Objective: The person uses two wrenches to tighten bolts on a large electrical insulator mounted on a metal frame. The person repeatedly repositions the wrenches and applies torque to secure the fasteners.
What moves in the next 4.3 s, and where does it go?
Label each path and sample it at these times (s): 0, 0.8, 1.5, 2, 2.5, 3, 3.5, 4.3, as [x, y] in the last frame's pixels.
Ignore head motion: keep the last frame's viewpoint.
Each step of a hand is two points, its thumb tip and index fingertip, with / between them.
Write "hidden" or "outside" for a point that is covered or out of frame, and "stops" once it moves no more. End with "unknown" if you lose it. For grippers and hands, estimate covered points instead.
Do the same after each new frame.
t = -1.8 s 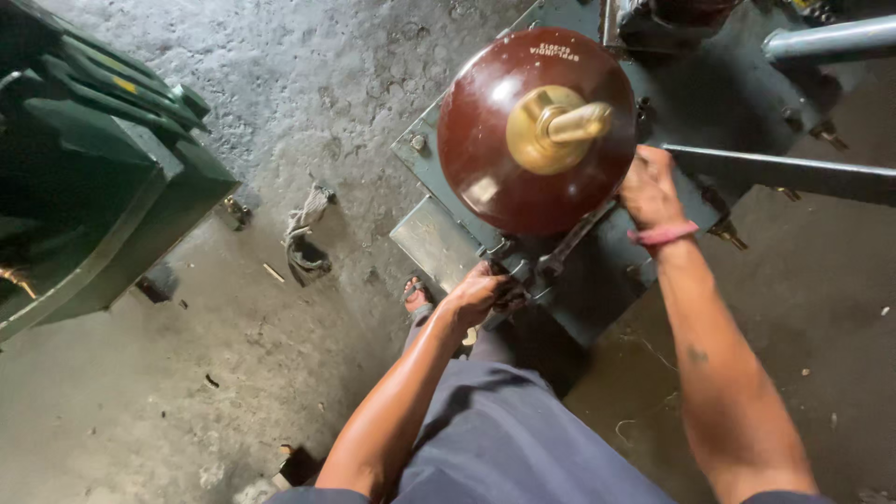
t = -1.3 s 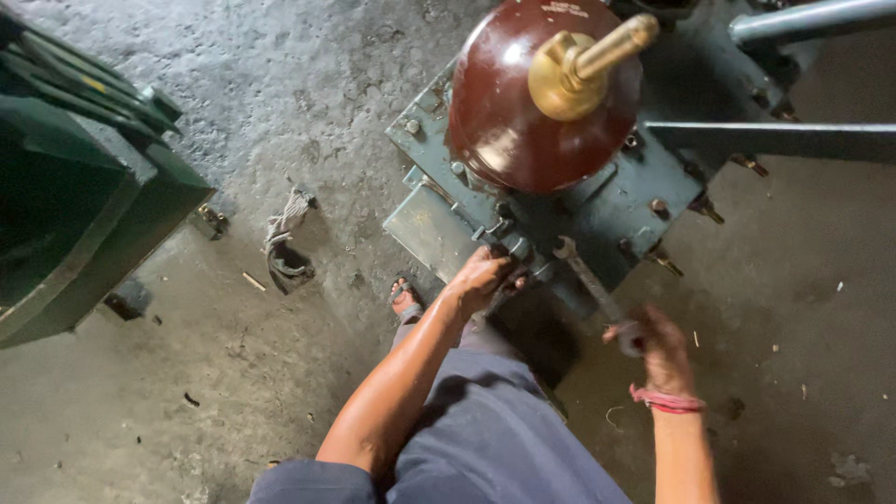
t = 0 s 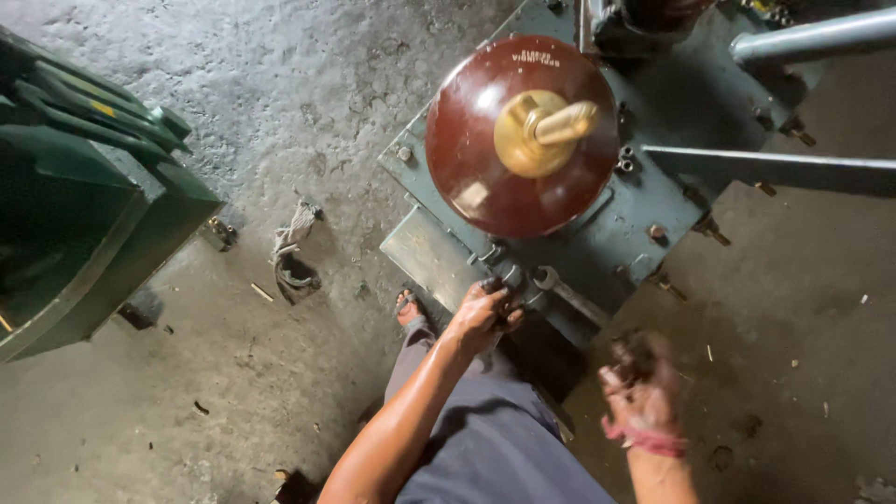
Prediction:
large open-ended steel wrench: [594, 314] [609, 266] [574, 347] [536, 336] [598, 281] [501, 245] [498, 228] [490, 239]
smaller open-ended steel wrench: [494, 329] [496, 321] [504, 320] [499, 319] [477, 301] [511, 316] stops
left hand: [510, 287]/[509, 289] [509, 277]/[508, 280] [526, 276]/[527, 278] [515, 279]/[526, 273] [521, 278]/[513, 275] [527, 272]/[529, 273] [531, 301]/[529, 302] [533, 314]/[536, 306]
right hand: [649, 331]/[630, 327] [679, 292]/[674, 273] [565, 354]/[546, 361] [541, 336]/[526, 315] [609, 282]/[619, 285] [505, 243]/[533, 249] [500, 237]/[502, 210] [503, 246]/[510, 229]

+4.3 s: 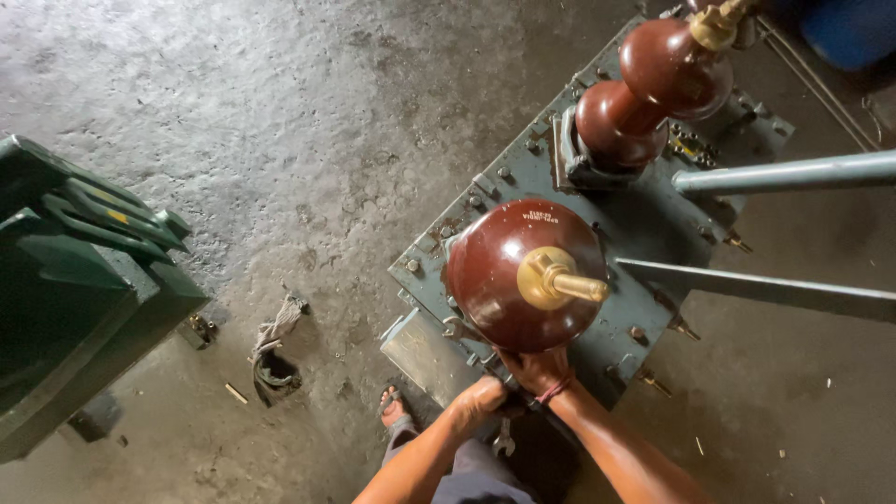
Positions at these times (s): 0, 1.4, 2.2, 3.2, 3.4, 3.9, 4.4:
large open-ended steel wrench: [483, 339] [482, 341] [481, 342] [480, 333] [504, 341] [550, 450] [540, 435]
smaller open-ended steel wrench: [505, 417] [506, 424] [505, 424] [503, 430] [480, 447] [487, 434] [487, 427]
left hand: [527, 413]/[529, 405] [530, 416]/[527, 408] [529, 416]/[535, 411] [505, 361]/[517, 367] [490, 363]/[495, 358] [507, 380]/[512, 380] [509, 383]/[509, 387]
right hand: [496, 346]/[501, 330] [498, 351]/[504, 335] [499, 353]/[502, 337] [494, 342]/[499, 319] [510, 355]/[519, 353] [554, 451]/[536, 469] [539, 420]/[527, 446]

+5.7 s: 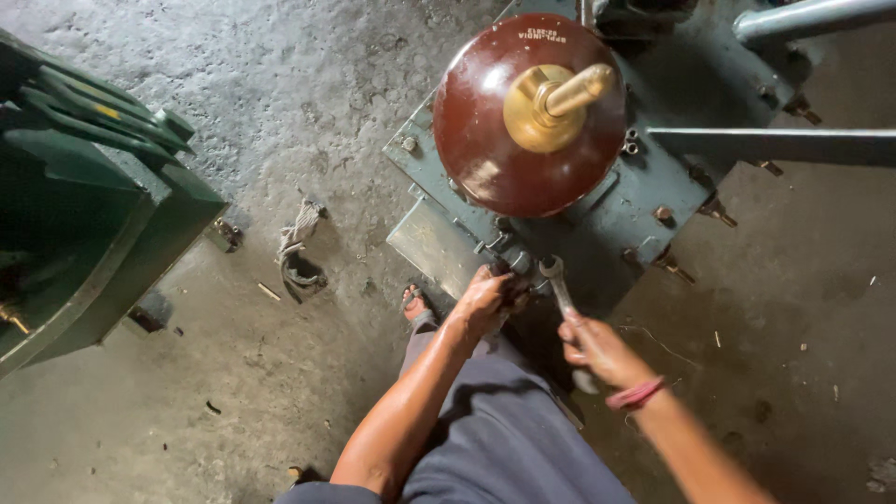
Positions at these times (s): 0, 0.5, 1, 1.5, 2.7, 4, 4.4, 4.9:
large open-ended steel wrench: [570, 321] [630, 272] [534, 320] [591, 229] [602, 248] [470, 212] [459, 208] [458, 199]
smaller open-ended steel wrench: [497, 316] [494, 313] [504, 319] [479, 302] [483, 293] hidden hidden hidden
left hand: [525, 273]/[522, 282] [520, 265]/[524, 270] [524, 274]/[529, 275] [523, 271]/[509, 276] [522, 266]/[521, 263] [494, 269]/[513, 256] [500, 257]/[515, 258] [491, 255]/[502, 258]
right hand: [569, 308]/[568, 338] [629, 277]/[636, 284] [542, 313]/[528, 332] [608, 233]/[616, 211] [606, 248]/[632, 241] [461, 220]/[485, 211] [456, 215]/[479, 209] [459, 210]/[473, 203]

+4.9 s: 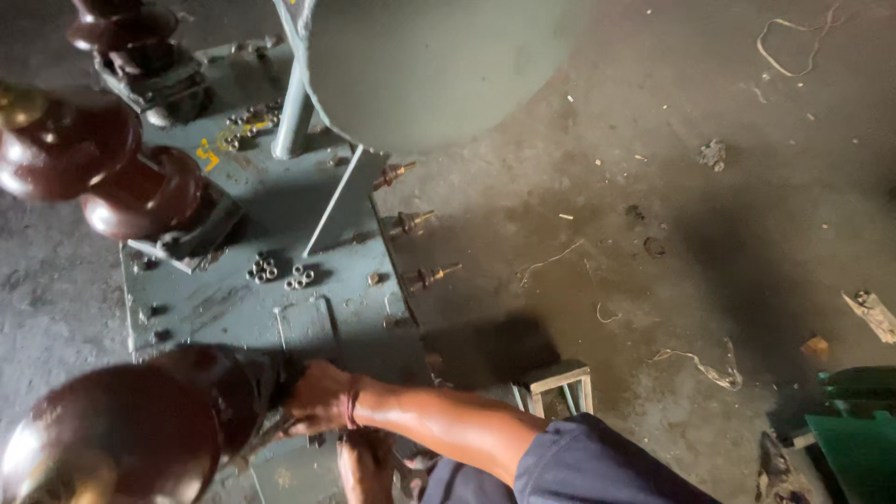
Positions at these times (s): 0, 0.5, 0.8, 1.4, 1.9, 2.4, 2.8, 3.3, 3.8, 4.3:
large open-ended steel wrench: [269, 431] [428, 397] [416, 414] [424, 391] [346, 340] [316, 402] [298, 416] [299, 403] [295, 399] [398, 418]
smaller open-ended steel wrench: hidden [403, 446] [403, 445] [400, 442] [387, 457] [398, 420] [396, 416] [400, 414] [399, 426] [408, 471]
left hand: [353, 411]/[363, 401] [365, 399]/[373, 395] [370, 402]/[373, 397] [375, 396]/[381, 396] [371, 396]/[371, 401] [374, 391]/[375, 375] [388, 385]/[388, 385] [371, 385]/[374, 375] [371, 384]/[375, 380] [391, 418]/[397, 409]
right hand: [277, 437]/[285, 416] [421, 407]/[430, 417] [412, 414]/[424, 432] [405, 390]/[434, 410] [341, 322]/[330, 318] [309, 415]/[309, 395] [297, 416]/[288, 401] [298, 414]/[285, 396] [292, 416]/[279, 392] [402, 430]/[391, 411]

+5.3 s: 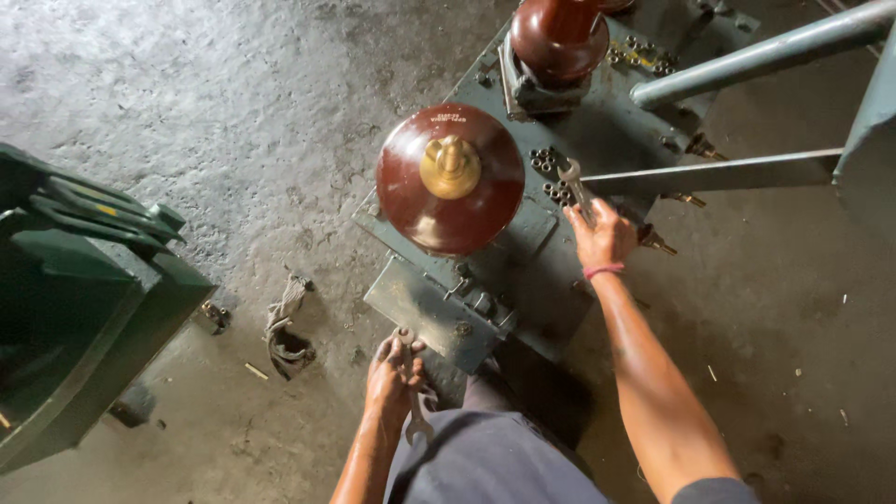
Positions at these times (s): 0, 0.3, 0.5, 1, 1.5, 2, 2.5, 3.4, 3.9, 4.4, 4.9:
large open-ended steel wrench: [582, 204] [582, 233] [584, 246] [573, 256] [528, 336] [516, 331] [533, 324] [509, 323] [515, 316] [527, 387] [495, 343]
smaller open-ended steel wrench: [412, 389] [422, 352] [425, 328] [416, 317] [427, 334] [435, 344] [441, 347] hidden hidden [426, 329] [429, 328]
left hand: [394, 340]/[405, 334] [418, 306]/[425, 294] [441, 280]/[451, 276] [441, 284]/[453, 280] [450, 305]/[454, 294] [488, 297]/[475, 298] [488, 301]/[468, 302] [443, 303]/[444, 306] [451, 298]/[455, 297] [437, 284]/[456, 293] [480, 293]/[454, 306]
right hand: [567, 208]/[582, 208] [563, 233]/[583, 248] [565, 243]/[586, 260] [553, 249]/[575, 265] [530, 333]/[513, 353] [514, 327]/[516, 354] [520, 323]/[537, 335] [533, 315]/[529, 334] [532, 302]/[539, 324] [521, 395]/[531, 414] [485, 337]/[500, 359]

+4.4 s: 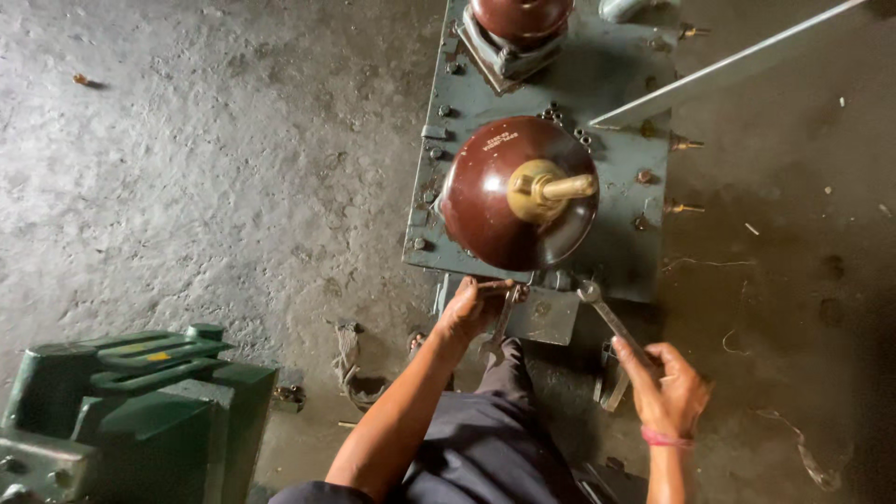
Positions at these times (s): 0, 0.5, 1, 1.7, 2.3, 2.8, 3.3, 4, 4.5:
large open-ended steel wrench: [622, 333] [575, 309] [560, 315] [549, 328] [556, 328] [547, 326] [546, 336] [557, 320] [555, 327]
smaller open-ended steel wrench: [501, 325] [501, 322] [509, 314] [483, 357] [489, 343] [483, 347] [486, 361] [499, 353] [498, 353]
left hand: [491, 280]/[510, 279] [533, 268]/[514, 291] [527, 274]/[524, 283] [495, 298]/[491, 311] [505, 296]/[502, 304] [495, 298]/[495, 307] [488, 333]/[482, 346] [524, 296]/[502, 334] [521, 294]/[499, 325]
right hand: [621, 344]/[636, 355] [564, 309]/[586, 320] [558, 325]/[569, 327] [560, 335]/[565, 345] [599, 331]/[591, 355] [618, 363]/[585, 379] [613, 356]/[585, 380] [559, 316]/[576, 326] [551, 320]/[570, 330]

